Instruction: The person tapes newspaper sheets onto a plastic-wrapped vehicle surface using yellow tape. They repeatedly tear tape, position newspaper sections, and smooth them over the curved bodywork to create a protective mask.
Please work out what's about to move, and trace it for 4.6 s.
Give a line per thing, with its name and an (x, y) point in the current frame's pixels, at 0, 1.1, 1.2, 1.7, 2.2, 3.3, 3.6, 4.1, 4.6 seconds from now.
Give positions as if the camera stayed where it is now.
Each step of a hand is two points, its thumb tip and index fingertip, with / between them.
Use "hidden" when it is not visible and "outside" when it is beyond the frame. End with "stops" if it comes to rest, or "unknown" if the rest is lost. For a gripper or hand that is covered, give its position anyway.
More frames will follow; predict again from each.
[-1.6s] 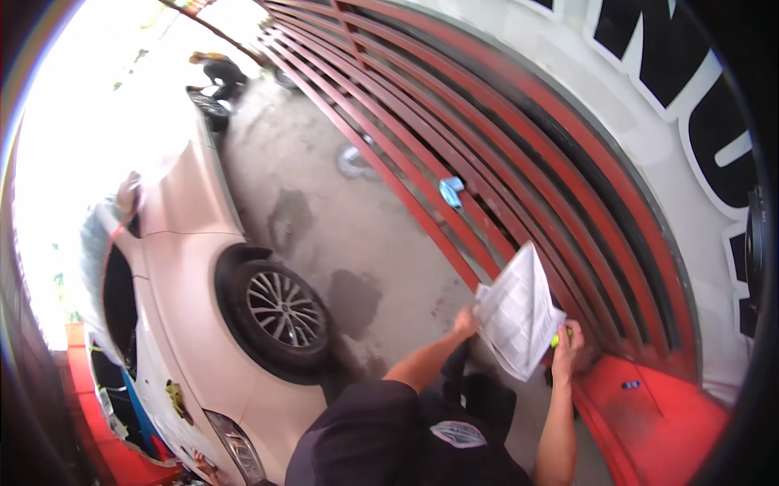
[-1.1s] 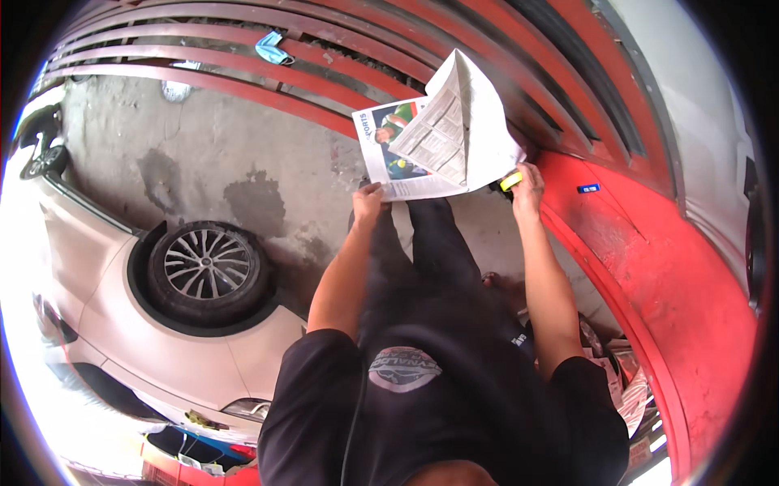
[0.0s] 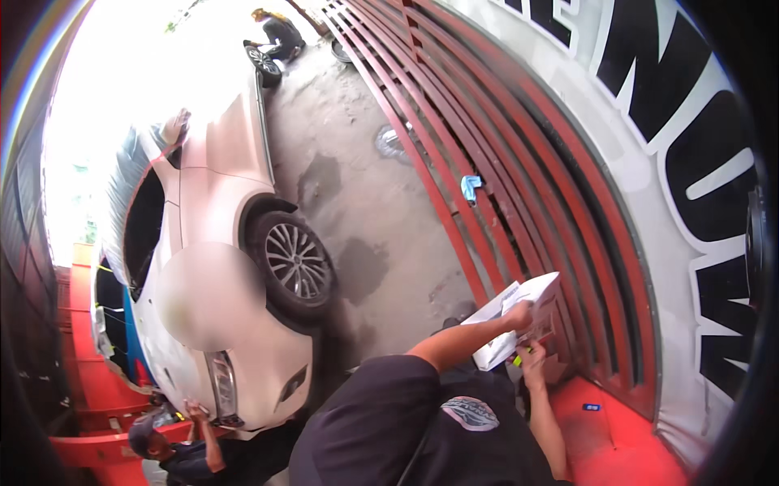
large newspaper sheet with color sports photo: (514, 318) (522, 320) (522, 320) (516, 296) (512, 288) (552, 337) (552, 355) (497, 412) (472, 415)
folded black-and-white newspaper section: hidden hidden hidden hidden hidden (496, 318) (488, 311) (528, 316) (516, 316)
yellow tape roll: (519, 358) (570, 304) (571, 308) (558, 316) (530, 326) (576, 411) (588, 436) outside (458, 463)
left hand: (529, 314)/(534, 309) (534, 293)/(537, 294) (534, 289)/(537, 290) (550, 290)/(550, 276) (530, 306)/(535, 302) (469, 279)/(471, 272) (480, 274)/(482, 273) (506, 281)/(524, 269) (490, 303)/(520, 308)
right hand: (517, 350)/(515, 348) (552, 315)/(559, 300) (551, 314)/(559, 296) (541, 315)/(549, 303) (530, 308)/(528, 310) (594, 362)/(597, 359) (574, 451)/(583, 444) outside (452, 476)/(451, 470)

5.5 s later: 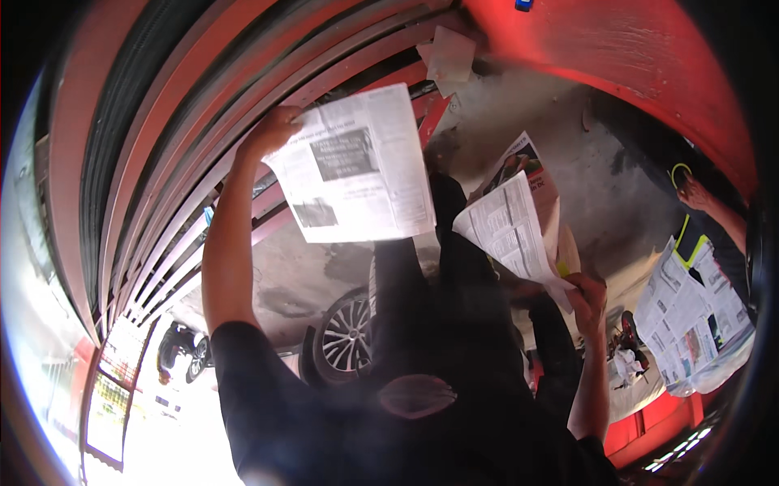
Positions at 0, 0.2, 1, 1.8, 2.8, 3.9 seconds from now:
large newspaper sheet with color sports photo: (517, 221) (513, 222) (490, 232) (568, 283) (671, 384) (671, 378)
folded black-and-white newspaper section: (353, 166) (345, 132) stops
yellow tape roll: (564, 269) (554, 284) (536, 287) (601, 358) hidden hidden
left hand: (300, 128)/(303, 124) (289, 113)/(292, 108) (418, 68)/(412, 68) (529, 223)/(527, 183) unknown
right hand: (571, 292)/(564, 285) (555, 304)/(550, 297) (538, 302)/(534, 297) (587, 372)/(591, 363) (641, 389)/(645, 381) (669, 382)/(668, 379)

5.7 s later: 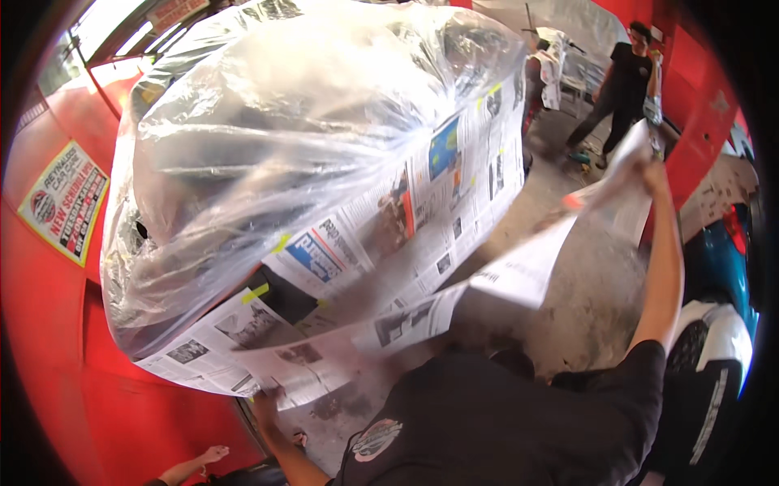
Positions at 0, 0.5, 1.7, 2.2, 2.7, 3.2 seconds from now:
large newspaper sheet with color sports photo: (469, 289) (388, 354) (353, 344) (298, 323) (277, 302) (286, 292)
yellow tape roll: hidden hidden (338, 273) (272, 211) (287, 286) (263, 253)
left hand: (274, 388)/(268, 387) (348, 408)/(341, 407) (314, 346)/(313, 334) (313, 291)/(274, 283) (300, 271)/(261, 269) (293, 305)/(268, 323)
right hand: (637, 173)/(639, 174) outside (351, 306)/(351, 302) (266, 251)/(279, 242) (305, 310)/(293, 309) (281, 269)/(262, 285)

